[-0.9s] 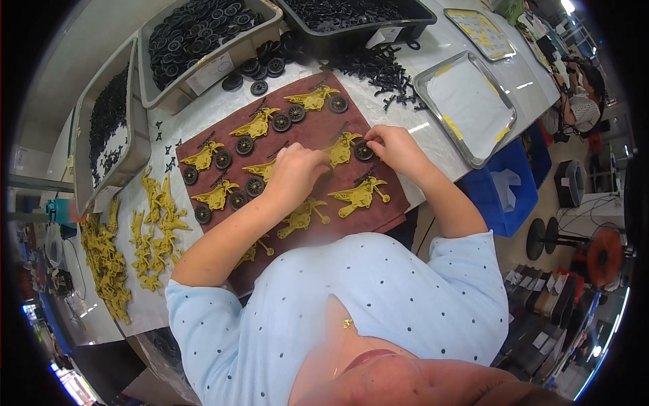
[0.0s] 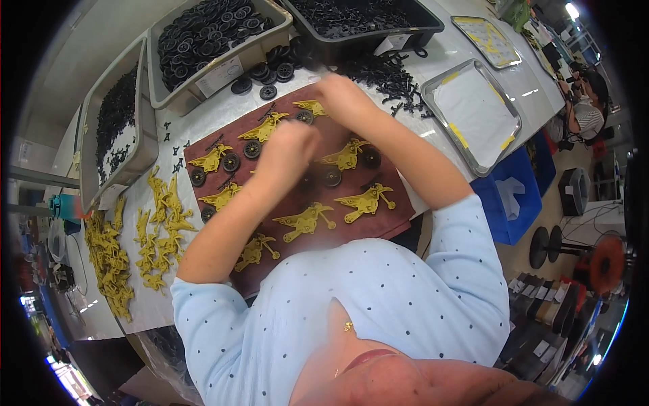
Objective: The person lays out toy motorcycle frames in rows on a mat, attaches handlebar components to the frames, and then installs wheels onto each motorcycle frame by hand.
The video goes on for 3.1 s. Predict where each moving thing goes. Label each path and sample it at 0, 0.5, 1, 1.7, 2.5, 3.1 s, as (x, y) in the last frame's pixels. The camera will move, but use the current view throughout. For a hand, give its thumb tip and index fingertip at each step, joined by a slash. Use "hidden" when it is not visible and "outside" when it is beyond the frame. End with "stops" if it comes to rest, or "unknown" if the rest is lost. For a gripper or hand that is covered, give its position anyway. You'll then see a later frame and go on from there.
black toy wheel: (268, 92) hidden hidden (353, 209) stops
left hand: (314, 141)/(314, 136) (270, 87)/(264, 78) (343, 230)/(351, 207) (352, 222)/(354, 200) (241, 95)/(231, 85) (293, 253)/(286, 227)
right hand: (322, 96)/(322, 93) (293, 84)/(293, 66) (398, 216)/(395, 193) (396, 210)/(402, 185) (288, 79)/(289, 76) (354, 229)/(346, 223)

